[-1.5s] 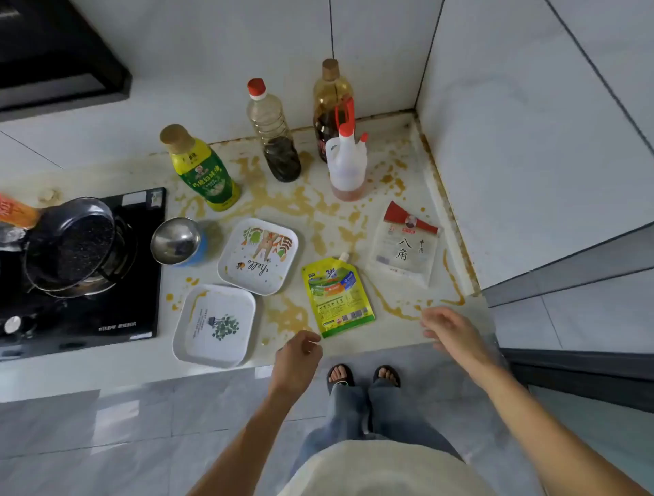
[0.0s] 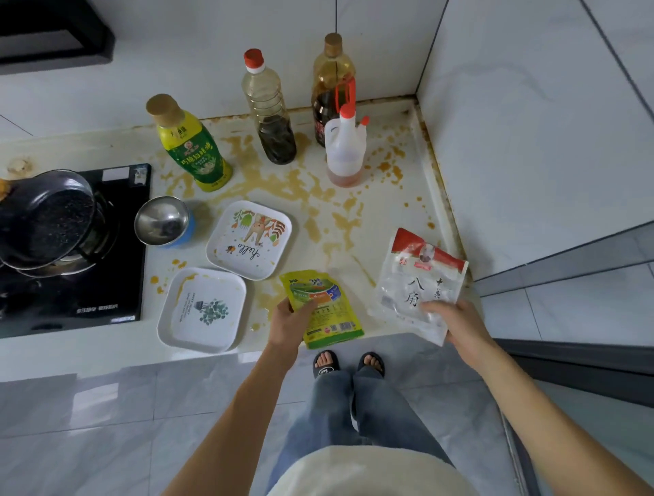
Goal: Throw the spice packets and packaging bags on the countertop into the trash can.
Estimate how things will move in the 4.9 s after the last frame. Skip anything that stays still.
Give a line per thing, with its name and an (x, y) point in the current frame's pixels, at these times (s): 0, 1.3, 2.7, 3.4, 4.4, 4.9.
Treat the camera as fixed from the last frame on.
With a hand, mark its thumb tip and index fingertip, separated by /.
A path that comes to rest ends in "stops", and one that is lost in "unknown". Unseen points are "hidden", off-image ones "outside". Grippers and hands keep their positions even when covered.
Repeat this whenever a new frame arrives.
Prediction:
yellow-green spouted seasoning pouch: (322, 308) outside outside outside outside outside
white and red star anise packet: (420, 284) (226, 449) outside outside outside outside
left hand: (317, 304)/(319, 298) outside outside outside outside outside
right hand: (420, 307)/(420, 296) (243, 447)/(239, 446) outside outside outside outside

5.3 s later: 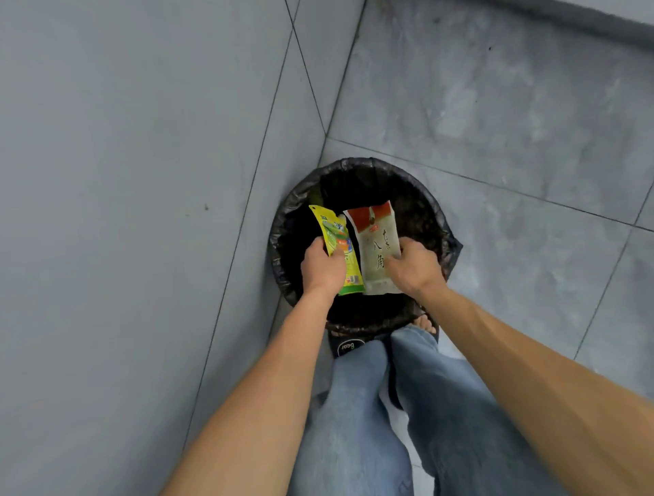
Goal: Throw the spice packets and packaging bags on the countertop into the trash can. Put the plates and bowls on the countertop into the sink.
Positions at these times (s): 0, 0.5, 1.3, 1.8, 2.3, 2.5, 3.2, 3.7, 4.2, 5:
yellow-green spouted seasoning pouch: (339, 248) (364, 242) (364, 242) (364, 242) (364, 242) (364, 242) hidden hidden hidden hidden
left hand: (338, 249)/(339, 242) (343, 302)/(344, 288) unknown
right hand: (392, 258)/(387, 254) (422, 293)/(404, 279) unknown

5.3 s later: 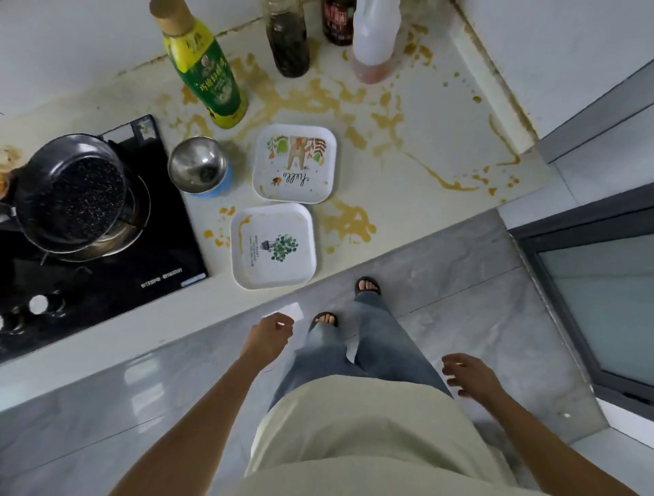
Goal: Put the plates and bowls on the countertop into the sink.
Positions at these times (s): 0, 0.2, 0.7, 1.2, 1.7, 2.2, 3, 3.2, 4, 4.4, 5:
white square plate with plant print: (273, 245) (273, 245) (273, 245) (274, 244) (270, 246) (256, 211) (310, 210) (328, 212) (367, 219) (360, 231) (285, 305)
white square plate with hello print: (295, 164) (295, 164) (295, 164) (296, 163) (311, 159) (324, 189) (310, 205) hidden hidden hidden hidden
steel bowl with blue exterior: (199, 167) (199, 167) (199, 167) (199, 167) (199, 167) (199, 167) (199, 167) (199, 167) (199, 180) (229, 273) (293, 467)
left hand: (284, 328)/(292, 329) (283, 344)/(291, 344) (242, 280)/(244, 283) (230, 267)/(231, 264) (224, 262)/(235, 274) (210, 240)/(228, 250) (258, 228)/(269, 231) (211, 209)/(219, 215) (201, 201)/(202, 202) (229, 294)/(230, 293) (309, 482)/(311, 477)
right hand: (450, 370)/(443, 368) (441, 299)/(435, 298) (349, 176)/(345, 178) (332, 161)/(342, 163) (345, 140)/(348, 151) (349, 162)/(348, 181) (341, 199)/(340, 202) (356, 197)/(351, 195) (398, 201)/(390, 205) (376, 202)/(385, 220) (276, 280)/(281, 282)

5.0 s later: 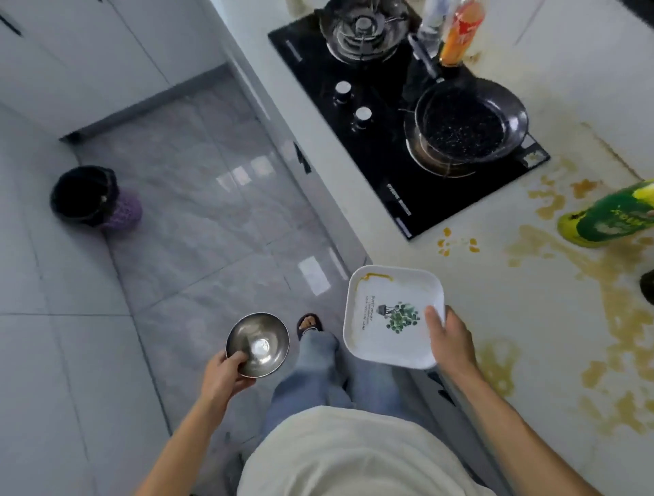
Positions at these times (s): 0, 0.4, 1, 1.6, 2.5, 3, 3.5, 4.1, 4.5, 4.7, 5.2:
white square plate with plant print: (394, 316) (306, 267) (283, 197) (179, 102) (153, 29) outside outside outside outside outside outside
steel bowl with blue exterior: (257, 345) (188, 362) (144, 225) (83, 201) (36, 55) (15, 52) outside outside outside outside outside
left hand: (244, 360)/(246, 361) (185, 382)/(188, 385) (144, 246)/(145, 246) (86, 222)/(86, 223) (41, 76)/(36, 76) (15, 68)/(20, 74) outside outside outside outside outside
right hand: (429, 310)/(423, 314) (323, 249)/(327, 254) (291, 173)/(299, 181) (180, 73)/(186, 83) outside/(159, 10) outside outside outside outside outside outside

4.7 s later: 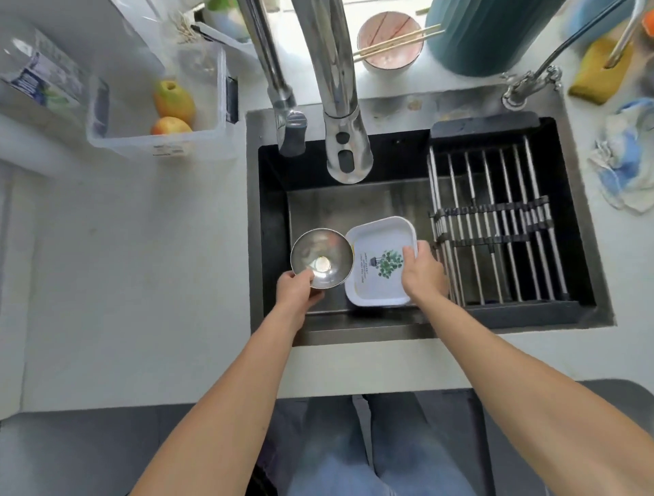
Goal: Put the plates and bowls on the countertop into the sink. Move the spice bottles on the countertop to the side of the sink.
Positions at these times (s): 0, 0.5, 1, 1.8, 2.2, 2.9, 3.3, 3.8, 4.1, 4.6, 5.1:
left hand: (311, 277)/(308, 274) (320, 277)/(317, 269) (316, 271)/(308, 272) (313, 385)/(323, 382) (329, 401)/(335, 404) outside outside outside outside outside outside
right hand: (411, 245)/(414, 255) (412, 244)/(410, 250) (408, 261)/(427, 254) (466, 392)/(448, 388) (483, 486)/(470, 476) outside outside outside outside outside outside

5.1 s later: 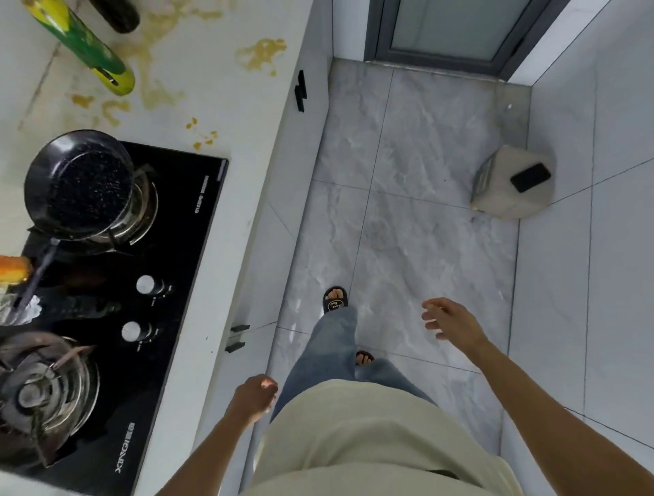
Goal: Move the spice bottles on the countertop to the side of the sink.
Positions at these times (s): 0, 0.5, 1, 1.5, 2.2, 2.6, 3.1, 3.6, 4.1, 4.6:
clear red-capped bottle of dark sauce: (112, 10) (112, 10) (112, 10) (112, 10) (112, 10) (112, 10) (112, 10) outside outside (187, 25)
left hand: (270, 388)/(272, 392) (309, 227)/(308, 236) (310, 220)/(311, 228) (296, 179)/(300, 186) (295, 102)/(303, 104) (241, 35)/(239, 29) outside outside outside outside/(185, 14)
right hand: (429, 306)/(423, 309) (456, 289)/(456, 295) (441, 139)/(439, 148) (379, 64)/(378, 74) (356, 7)/(356, 15) outside outside outside outside outside

